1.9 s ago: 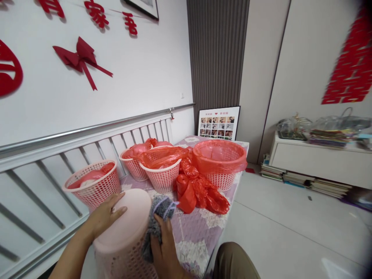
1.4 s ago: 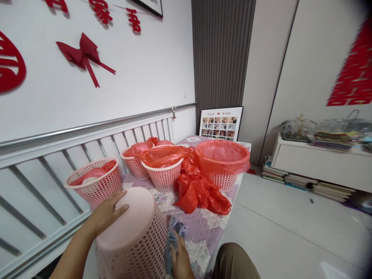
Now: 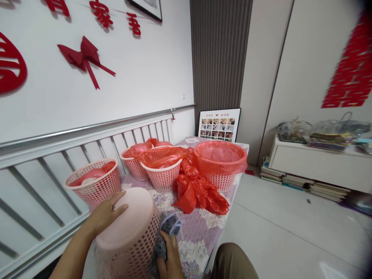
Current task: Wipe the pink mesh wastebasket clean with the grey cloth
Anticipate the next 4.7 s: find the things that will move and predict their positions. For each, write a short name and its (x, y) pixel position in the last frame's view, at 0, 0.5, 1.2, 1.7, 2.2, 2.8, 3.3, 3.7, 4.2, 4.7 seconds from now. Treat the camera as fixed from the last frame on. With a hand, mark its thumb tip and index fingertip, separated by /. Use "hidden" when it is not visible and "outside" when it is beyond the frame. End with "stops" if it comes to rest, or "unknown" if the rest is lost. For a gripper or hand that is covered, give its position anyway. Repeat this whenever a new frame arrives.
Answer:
grey cloth: (164, 236) (147, 199) (169, 232) (153, 214) (171, 239) (156, 198) (163, 222) (169, 240) (167, 245) (143, 205)
left hand: (127, 204)/(125, 193) (127, 203)/(124, 191) (127, 202)/(124, 191) (127, 202)/(124, 191) (127, 201)/(123, 190) (126, 201)/(123, 190) (127, 202)/(125, 191) (122, 196)/(118, 187) unknown
right hand: (163, 259)/(159, 233) (145, 212)/(140, 195) (167, 225)/(166, 222) (149, 232)/(150, 210) (168, 237)/(168, 227) (155, 197)/(152, 189) unknown

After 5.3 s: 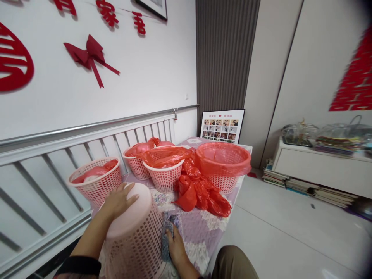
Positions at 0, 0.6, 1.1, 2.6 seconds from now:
grey cloth: (169, 231) (160, 210) (162, 231) (163, 234)
right hand: (166, 227)/(165, 222) (159, 210)/(159, 201) (160, 227)/(161, 217) (157, 255)/(159, 231)

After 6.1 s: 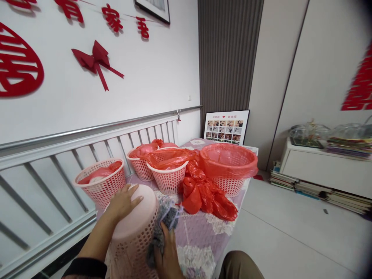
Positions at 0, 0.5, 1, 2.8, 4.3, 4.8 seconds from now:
pink mesh wastebasket: (133, 232) (131, 228) (138, 227) (137, 234) (138, 232) (141, 228)
grey cloth: (163, 226) (157, 221) (173, 233) (173, 246) (149, 197) (166, 213)
right hand: (157, 247)/(161, 225) (152, 234)/(156, 215) (171, 228)/(170, 221) (170, 270)/(169, 243) (146, 209)/(143, 193) (161, 193)/(156, 197)

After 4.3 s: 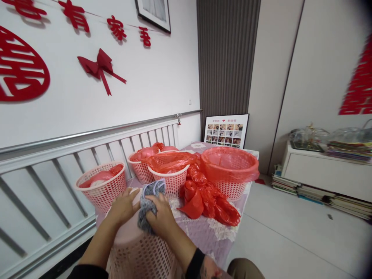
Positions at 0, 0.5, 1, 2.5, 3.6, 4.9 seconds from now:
pink mesh wastebasket: (139, 238) (142, 234) (140, 236) (145, 243) (145, 239) (142, 237)
grey cloth: (151, 201) (168, 218) hidden (152, 201) (155, 198) (176, 244)
left hand: (139, 201)/(140, 190) (142, 200)/(139, 190) (142, 201)/(139, 190) (144, 204)/(149, 194) (139, 198)/(135, 189) (140, 200)/(136, 191)
right hand: (148, 214)/(144, 198) (163, 198)/(158, 201) unknown

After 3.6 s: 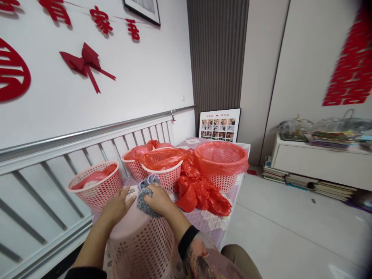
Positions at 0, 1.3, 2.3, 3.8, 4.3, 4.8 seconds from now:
grey cloth: (148, 195) (171, 236) (171, 239) hidden (141, 226) (172, 236)
right hand: (145, 195)/(144, 193) (169, 231)/(168, 222) (168, 241)/(168, 227) unknown

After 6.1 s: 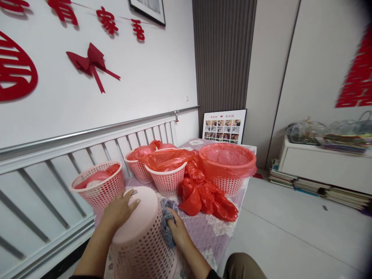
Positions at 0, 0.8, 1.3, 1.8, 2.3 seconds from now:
pink mesh wastebasket: (141, 233) (140, 233) (140, 233) (129, 236) (134, 237)
grey cloth: (168, 221) (174, 241) (174, 240) (155, 225) (176, 243)
right hand: (167, 217)/(163, 207) (172, 239)/(171, 226) (172, 238)/(173, 226) (154, 248)/(153, 219) (176, 243)/(173, 231)

